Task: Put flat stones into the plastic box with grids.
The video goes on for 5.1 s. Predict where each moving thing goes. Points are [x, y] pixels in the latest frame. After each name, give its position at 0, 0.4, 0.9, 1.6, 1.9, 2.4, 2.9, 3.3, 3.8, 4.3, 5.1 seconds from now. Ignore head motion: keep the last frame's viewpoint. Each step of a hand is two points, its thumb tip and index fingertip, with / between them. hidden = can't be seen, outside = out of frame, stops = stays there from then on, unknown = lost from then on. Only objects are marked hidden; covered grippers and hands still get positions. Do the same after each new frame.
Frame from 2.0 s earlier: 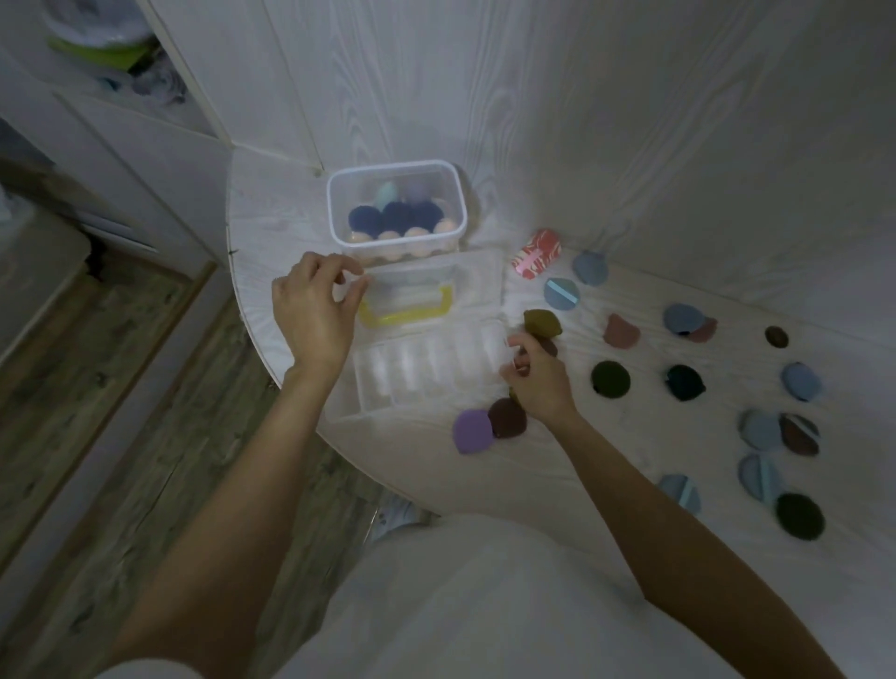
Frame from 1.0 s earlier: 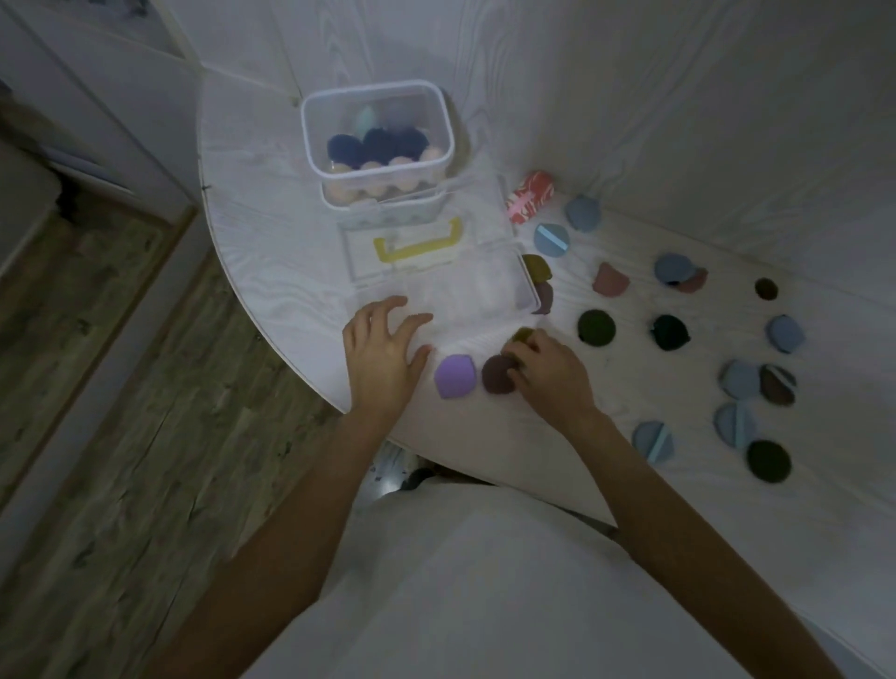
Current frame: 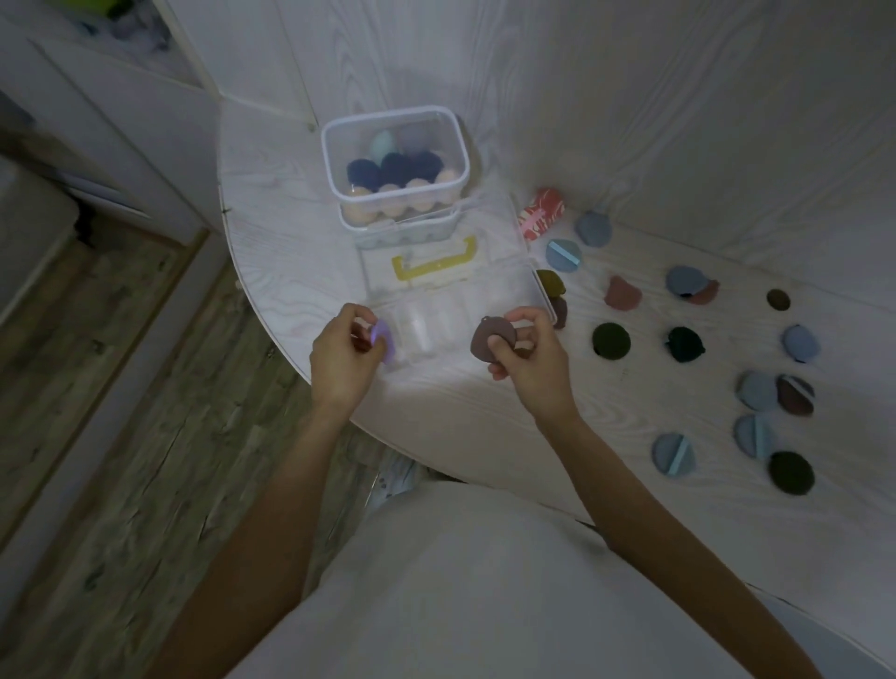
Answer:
clear grid box with yellow handle: [448, 287] [448, 287] [443, 287] [444, 295] [448, 297] [456, 296] [463, 295] stops
purple flat puff: [381, 337] [380, 346] [379, 357] [391, 374] [409, 375] stops
brown flat puff: [491, 339] [459, 328] [394, 330] [397, 360] [414, 368] stops
mauve-brown flat puff: [557, 312] [557, 312] [557, 312] [557, 312] [557, 312] [584, 294] [444, 339] [425, 352] [427, 367] stops
mustard flat puff: [543, 358] [543, 358] [543, 358] [543, 358] [543, 358] [543, 358] [543, 358] [543, 358] [543, 358] [550, 351] [560, 339]
mustard flat puff with strap: [550, 283] [550, 283] [550, 283] [550, 283] [550, 283] [569, 273] stops
left hand: [379, 339]/[377, 327] [381, 342]/[373, 339] [385, 370]/[377, 346] [391, 391]/[392, 356] [402, 401]/[391, 366] [421, 394]/[399, 369] [429, 398]/[417, 371] [431, 397]/[415, 370] [426, 394]/[416, 358] [557, 377]/[577, 354] [560, 341]/[572, 337]
right hand: [494, 334]/[507, 318] [459, 324]/[465, 307] [391, 324]/[412, 313] [400, 356]/[401, 354] [580, 311]/[596, 290] [583, 296]/[595, 302] [455, 346]/[460, 340] [436, 367]/[443, 362] [435, 369]/[443, 365] [632, 398]/[631, 372] [604, 337]/[599, 317]

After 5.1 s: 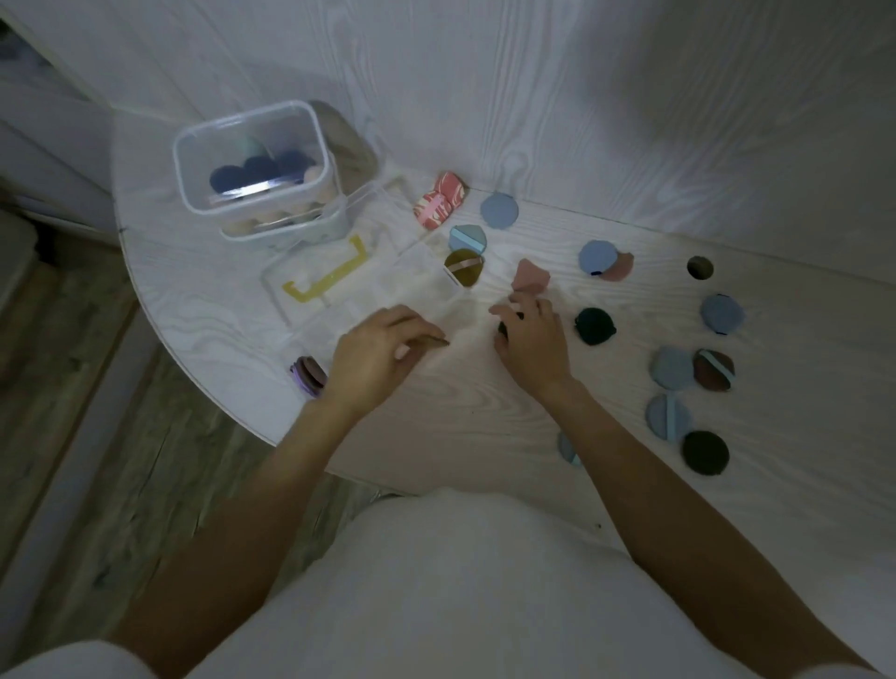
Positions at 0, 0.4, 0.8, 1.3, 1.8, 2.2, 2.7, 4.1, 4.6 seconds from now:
mustard flat puff: [431, 340] [339, 346] [323, 349] [338, 374] [326, 370] [328, 363] [330, 355] [330, 355] [336, 364]
mustard flat puff with strap: [463, 267] [461, 265] [475, 271] [344, 317] [335, 361] [339, 370] [337, 348] [337, 348] [343, 357]
brown puff with blue strap: [714, 370] [714, 370] [714, 370] [714, 370] [714, 370] [714, 370] [714, 370] [697, 389] [414, 349]
left hand: [429, 342]/[441, 337] [317, 345]/[337, 340] [300, 352]/[313, 341] [317, 370]/[331, 359] [314, 364]/[314, 359] [310, 369]/[324, 352] [401, 372]/[412, 349] [507, 440]/[529, 413] [321, 385]/[322, 353]
right hand: [501, 328]/[498, 306] [467, 265]/[465, 251] [482, 272]/[497, 256] [344, 325]/[351, 318] [337, 360]/[344, 361] [340, 365]/[343, 367] [438, 375]/[438, 368] [707, 391]/[709, 392] [420, 356]/[427, 350]

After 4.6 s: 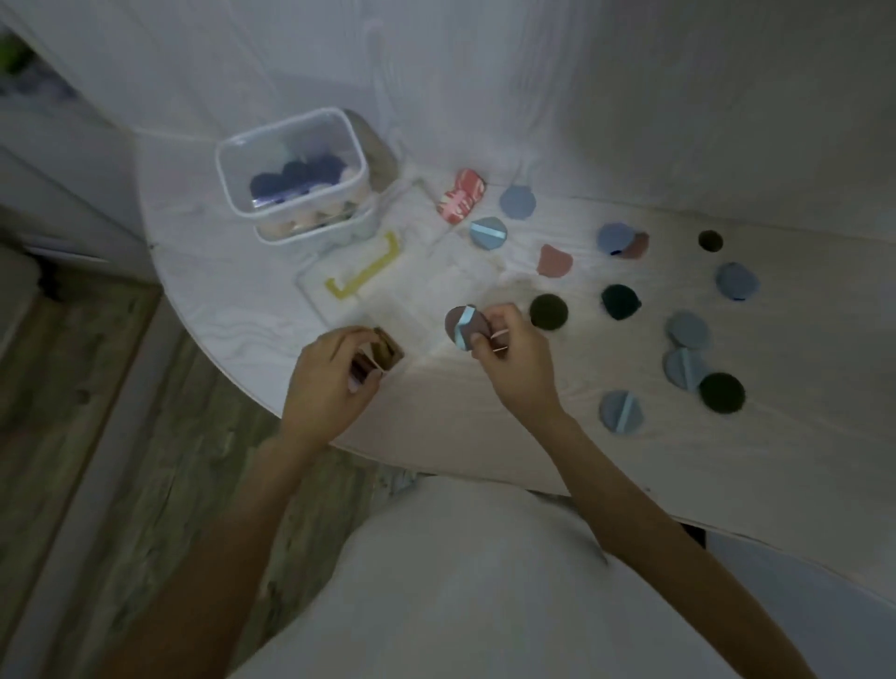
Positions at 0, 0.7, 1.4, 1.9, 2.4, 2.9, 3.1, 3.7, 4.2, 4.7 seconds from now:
brown puff with blue strap: [466, 326] [411, 321] [373, 345] [374, 347] [382, 345] [390, 343] stops
green round puff: [549, 311] [549, 311] [549, 311] [549, 311] [549, 311] [553, 316] [551, 326] [391, 325] [396, 345] hidden
dark teal puff: [620, 301] [620, 301] [620, 301] [620, 301] [620, 301] [618, 300] [614, 298] [507, 307] [438, 306] [393, 339]
left hand: [377, 370]/[373, 341] [373, 360]/[372, 349] [363, 359]/[359, 341] [364, 360]/[361, 351] [458, 327]/[465, 318] [544, 313]/[549, 290] [551, 324]/[552, 310] [369, 325]/[391, 309] [386, 343]/[392, 334] [385, 345]/[385, 326]
right hand: [473, 332]/[479, 326] [423, 325]/[427, 316] [385, 340]/[387, 349] [387, 343]/[389, 350] [507, 347]/[500, 337] [636, 303]/[632, 278] [624, 308]/[607, 289] [515, 305]/[503, 283] [440, 310]/[447, 302] [400, 331]/[405, 336]

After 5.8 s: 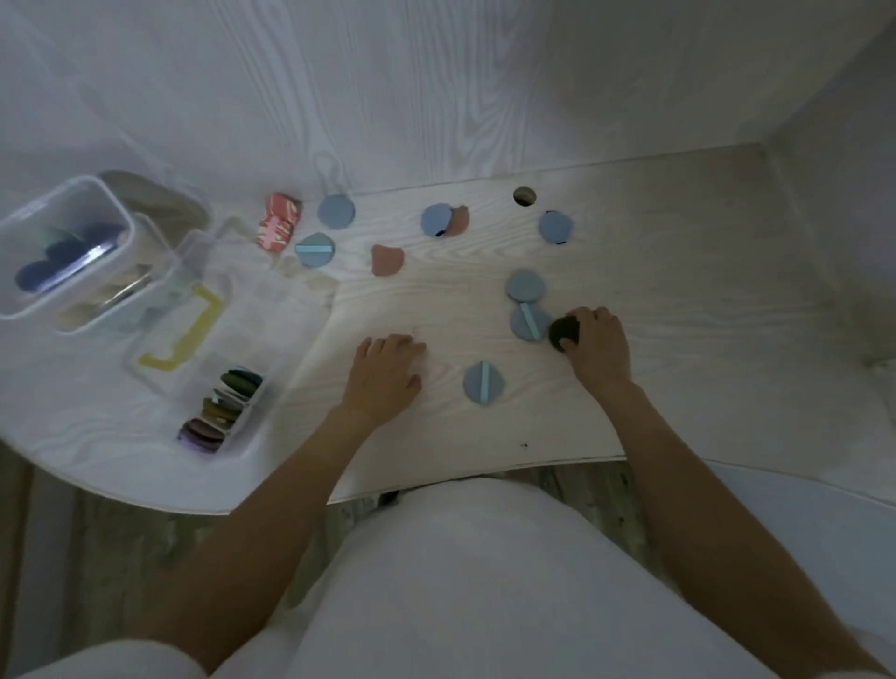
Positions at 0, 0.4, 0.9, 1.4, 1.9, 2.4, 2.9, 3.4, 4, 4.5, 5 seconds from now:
green round puff: [564, 333] [388, 349] [241, 352] [238, 388] [258, 379] [258, 379] [258, 379] [258, 379] hidden hidden hidden
blue puff with strap: [315, 249] [315, 249] [315, 249] [315, 249] [315, 249] [291, 261] [258, 278] [252, 319] [246, 362] hidden hidden
blue puff with black strap: [437, 218] [437, 218] [437, 218] [437, 218] [437, 218] [430, 221] [379, 261] [290, 310] [263, 356] [280, 362] [280, 362]
left hand: [416, 373]/[421, 344] [288, 390]/[293, 375] [231, 390]/[232, 380] [227, 394]/[228, 388] [222, 309]/[223, 290] [312, 284]/[319, 257] [248, 275]/[251, 267] [247, 363]/[248, 359] [239, 371]/[238, 358] [244, 374]/[249, 360] [245, 360]/[254, 357]
right hand: [566, 334]/[575, 316] [391, 352]/[385, 338] [251, 352]/[253, 347] [238, 371]/[252, 388] [297, 318]/[285, 309] [433, 221]/[427, 209] [379, 254]/[380, 247] [293, 310]/[293, 302] [251, 352]/[263, 355] [279, 257]/[283, 263] [335, 236]/[336, 229]

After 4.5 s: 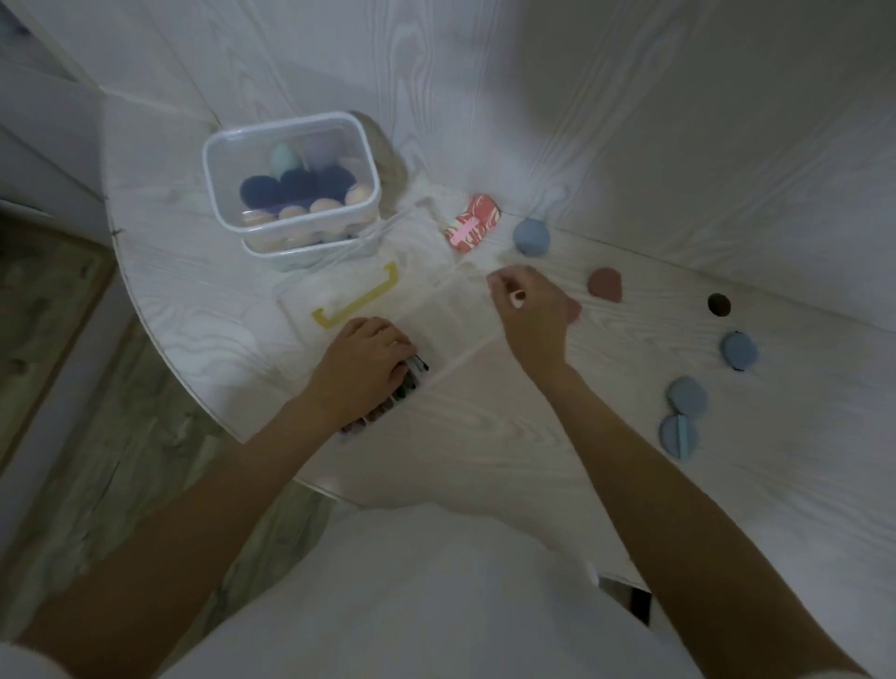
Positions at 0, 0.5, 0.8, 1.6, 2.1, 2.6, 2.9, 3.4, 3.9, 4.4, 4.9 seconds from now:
light blue octagonal puff: [531, 237] [529, 242] [498, 298] [428, 364] stops
blue puff with strap: [614, 474] [614, 474] [614, 474] [614, 474] [612, 475] [458, 358] [421, 351] [418, 359] [420, 350] [422, 356] [431, 361]
left hand: [397, 366]/[406, 354] [411, 358]/[412, 353] [409, 363]/[408, 355] [428, 392]/[408, 353] [414, 394]/[405, 357] [423, 382]/[412, 354] [421, 381]/[409, 355] [417, 379]/[407, 350] [428, 374]/[401, 348] [431, 371]/[409, 347] [429, 352]/[427, 331]
right hand: [497, 278]/[494, 284] [527, 263]/[527, 256] [518, 297]/[520, 295] [455, 357]/[456, 358] [607, 475]/[623, 454] [467, 367]/[478, 365] [440, 363]/[440, 369] [436, 345]/[436, 362] [443, 350]/[440, 347] [444, 355]/[445, 359] [467, 365]/[466, 359]

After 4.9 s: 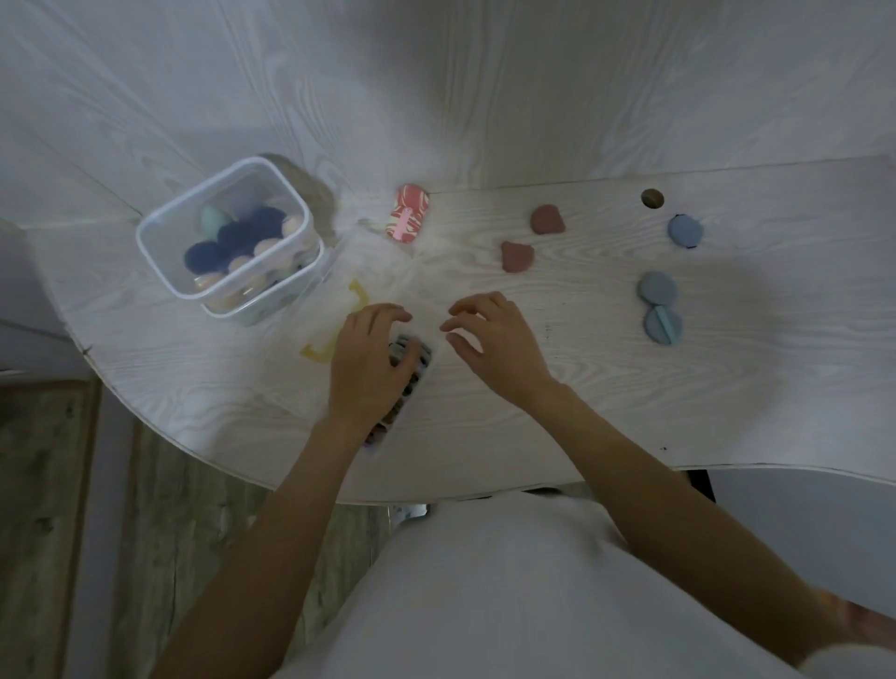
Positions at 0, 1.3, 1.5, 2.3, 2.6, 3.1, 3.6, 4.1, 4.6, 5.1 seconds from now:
clear grid box with yellow handle: [372, 336] [372, 336] [372, 336] [375, 340] [377, 341] [374, 339] [401, 329] [422, 321] stops
blue puff with strap: [662, 325] [512, 322] [437, 301] [420, 339] hidden hidden hidden hidden hidden hidden
grey-blue round puff: [657, 288] [602, 287] [538, 294] [430, 309] [419, 330] hidden hidden hidden hidden hidden
blue puff with black strap: [685, 231] [685, 231] [685, 231] [685, 231] [685, 231] [685, 231] [689, 227] [613, 269] [491, 294] [471, 325]
left hand: [413, 335]/[405, 319] [508, 324]/[506, 313] [427, 307]/[429, 294] [408, 340]/[410, 339] [406, 334]/[407, 329] [444, 361]/[416, 345] [470, 356]/[467, 340] [504, 337]/[479, 326] [483, 338]/[470, 332] [474, 348]/[463, 331]
right hand: [452, 334]/[449, 330] [608, 295]/[595, 261] [542, 300]/[546, 268] [442, 311]/[448, 304] [430, 338]/[433, 333] [493, 317]/[483, 313] [645, 258]/[657, 225] [611, 292]/[606, 281] [500, 295]/[500, 286] [483, 321]/[476, 318]

